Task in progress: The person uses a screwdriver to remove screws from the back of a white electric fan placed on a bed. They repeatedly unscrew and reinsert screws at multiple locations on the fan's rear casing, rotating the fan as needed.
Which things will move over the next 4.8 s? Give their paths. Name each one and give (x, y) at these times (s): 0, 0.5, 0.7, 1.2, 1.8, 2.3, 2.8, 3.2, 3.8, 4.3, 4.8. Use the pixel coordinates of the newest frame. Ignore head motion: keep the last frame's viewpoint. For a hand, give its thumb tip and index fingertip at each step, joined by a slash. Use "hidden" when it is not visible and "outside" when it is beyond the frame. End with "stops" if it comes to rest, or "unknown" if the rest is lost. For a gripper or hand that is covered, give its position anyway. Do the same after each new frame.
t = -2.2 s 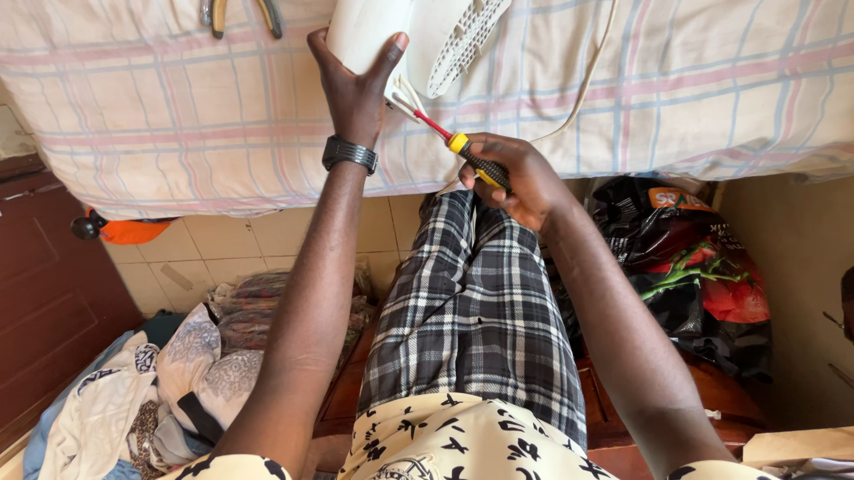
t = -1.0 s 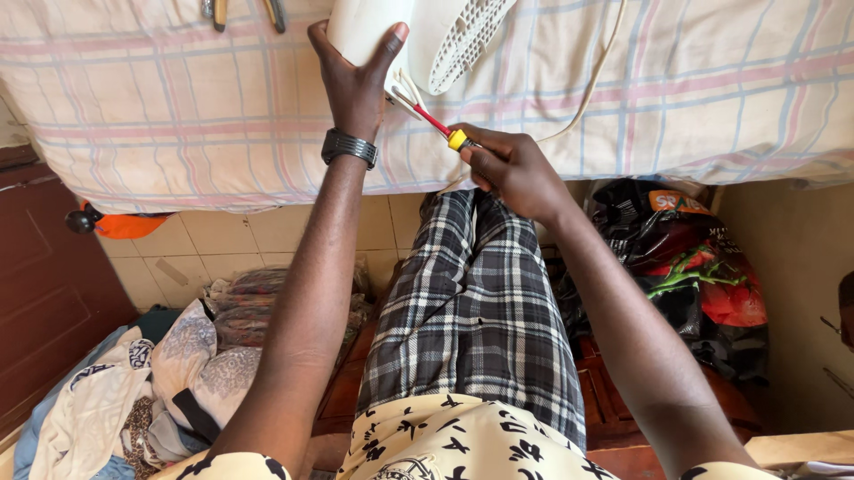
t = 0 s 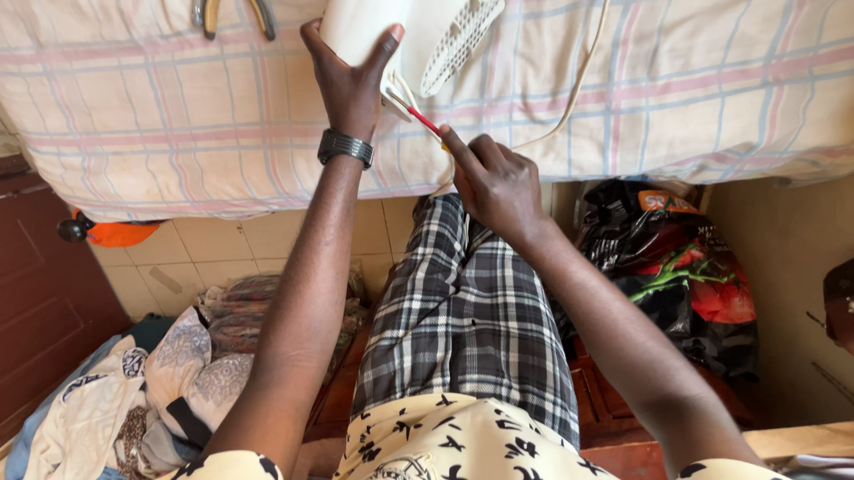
white electric fan: (407, 28) (418, 28) (418, 27) (409, 24) (408, 17) stops
screwdriver with red shaft and black-yellow handle: (443, 136) (460, 144) (461, 138) (459, 133) (448, 117) (445, 113) (436, 100) (445, 105) stops
left hand: (399, 36)/(341, 19) (410, 38)/(347, 22) (409, 34)/(346, 21) (411, 27)/(318, 12) (392, 7)/(309, 1) (393, 2)/outside outside outside outside outside outside
right hand: (471, 169)/(462, 135) (492, 146)/(462, 144) (479, 147)/(466, 134) (547, 114)/(521, 98) (467, 147)/(468, 122) (483, 113)/(447, 123) (444, 134)/(460, 75) (464, 125)/(455, 107) (471, 123)/(445, 112) (510, 99)/(455, 125) (459, 143)/(472, 100)

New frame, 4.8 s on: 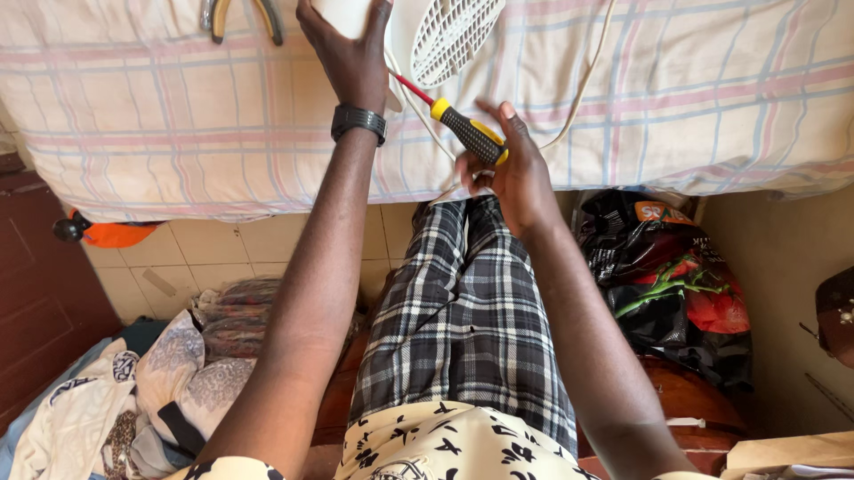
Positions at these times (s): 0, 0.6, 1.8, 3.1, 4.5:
white electric fan: (404, 20) (406, 21) (397, 28) (433, 68) (531, 25)
screwdriver with red shaft and black-yellow handle: (439, 108) (443, 110) (391, 54) (441, 18) outside
left hand: (383, 3)/outside (384, 5)/outside outside (419, 75)/outside outside
right hand: (456, 145)/(468, 104) (488, 131)/(476, 129) (422, 76)/(424, 45) (447, 69)/(443, 32) outside

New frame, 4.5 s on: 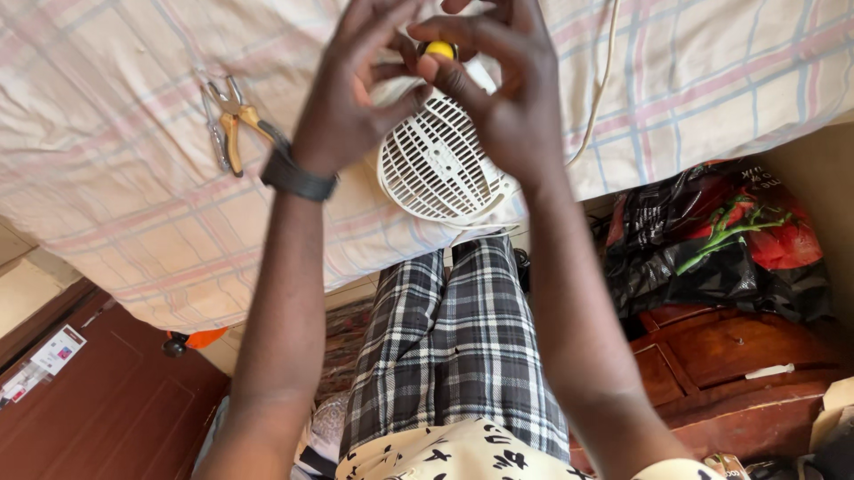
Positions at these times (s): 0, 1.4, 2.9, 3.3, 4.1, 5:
white electric fan: (443, 136) (442, 136) (427, 139) (413, 139) (434, 150) (427, 148)
screwdriver with red shaft and black-yellow handle: (439, 53) (424, 67) (545, 195) (553, 206) (517, 221) (516, 216)
left hand: (443, 93)/outside (430, 96)/(407, 47) (419, 155)/(354, 49) (411, 170)/(336, 64) (446, 147)/(383, 73) (449, 141)/(370, 80)
right hand: (423, 71)/(432, 34) (411, 88)/(426, 55) (646, 261)/(614, 206) (671, 273)/(624, 222) (534, 241)/(521, 207) (567, 234)/(544, 211)

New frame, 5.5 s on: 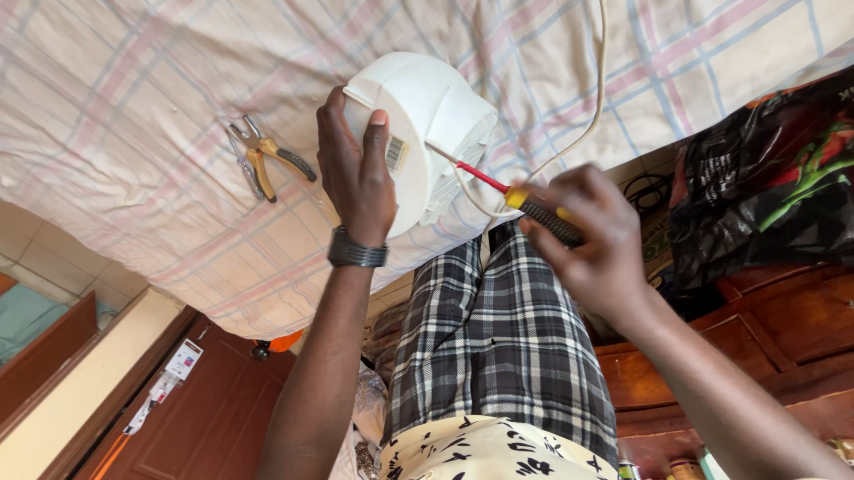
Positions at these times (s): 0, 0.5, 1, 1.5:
white electric fan: (416, 136) (428, 147) (409, 150) (414, 163)
screwdriver with red shaft and black-yellow handle: (511, 195) (554, 184) (509, 198) (531, 204)
left hand: (378, 113)/(347, 87) (424, 113)/(387, 96) (353, 99)/(352, 107) (383, 119)/(373, 125)
right hand: (552, 205)/(531, 181) (572, 215)/(560, 178) (540, 213)/(526, 186) (492, 209)/(513, 203)

